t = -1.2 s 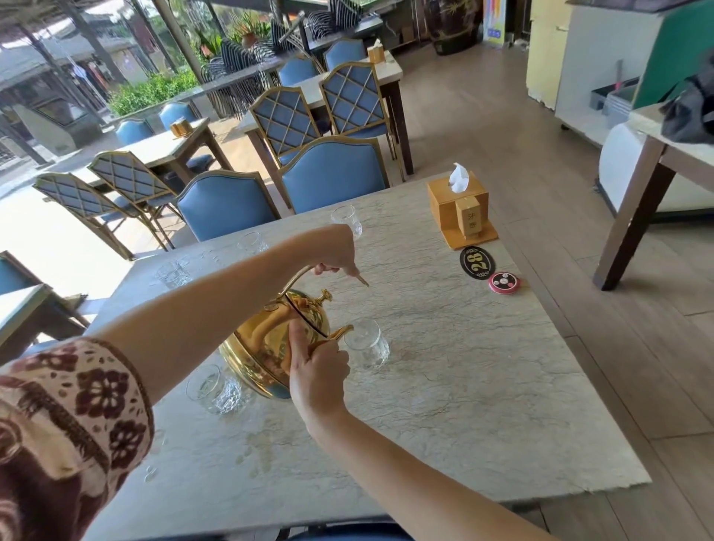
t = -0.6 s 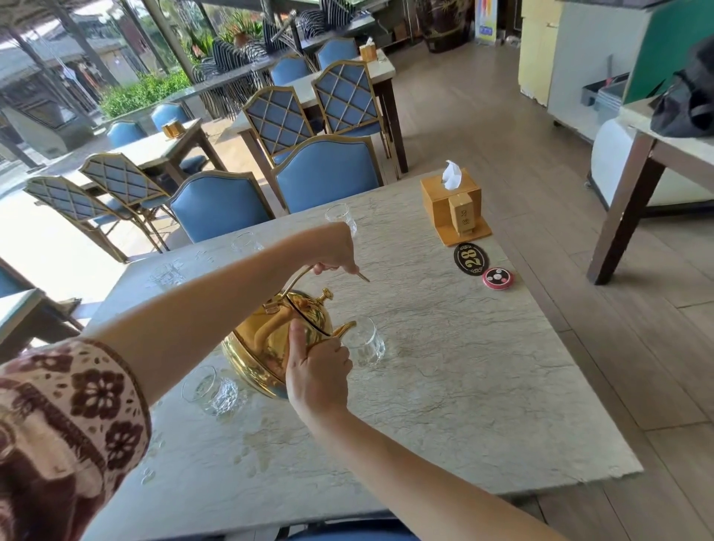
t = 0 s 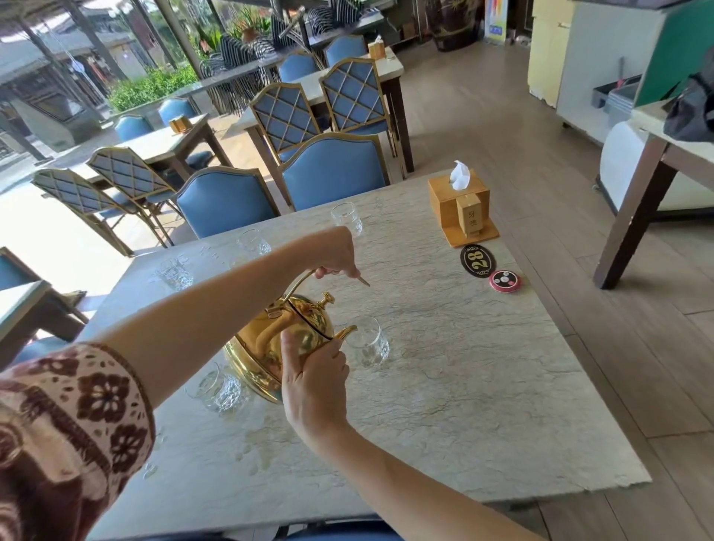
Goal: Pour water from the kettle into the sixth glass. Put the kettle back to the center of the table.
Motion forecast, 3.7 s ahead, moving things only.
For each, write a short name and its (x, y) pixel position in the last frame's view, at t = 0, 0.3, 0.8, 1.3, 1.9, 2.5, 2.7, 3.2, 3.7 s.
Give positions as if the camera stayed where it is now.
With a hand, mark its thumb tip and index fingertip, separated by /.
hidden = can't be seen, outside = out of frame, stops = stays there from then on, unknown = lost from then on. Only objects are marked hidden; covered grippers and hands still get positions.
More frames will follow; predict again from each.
gold metal kettle: (279, 347) (280, 346) (276, 345) (274, 351) (250, 357) (234, 314) (231, 311) stops
left hand: (357, 274)/(343, 272) (358, 275)/(343, 274) (359, 279)/(345, 276) (349, 279)/(336, 275) (258, 284)/(246, 296) (224, 263)/(221, 270) (218, 266)/(212, 274) (209, 261)/(214, 267) (210, 289)/(198, 256)
right hand: (282, 334)/(339, 332) (283, 333)/(340, 334) (280, 331)/(327, 335) (269, 342)/(325, 335) (246, 371)/(297, 331) (240, 326)/(274, 291) (241, 323)/(266, 290) (247, 312)/(262, 279) (258, 313)/(264, 288)

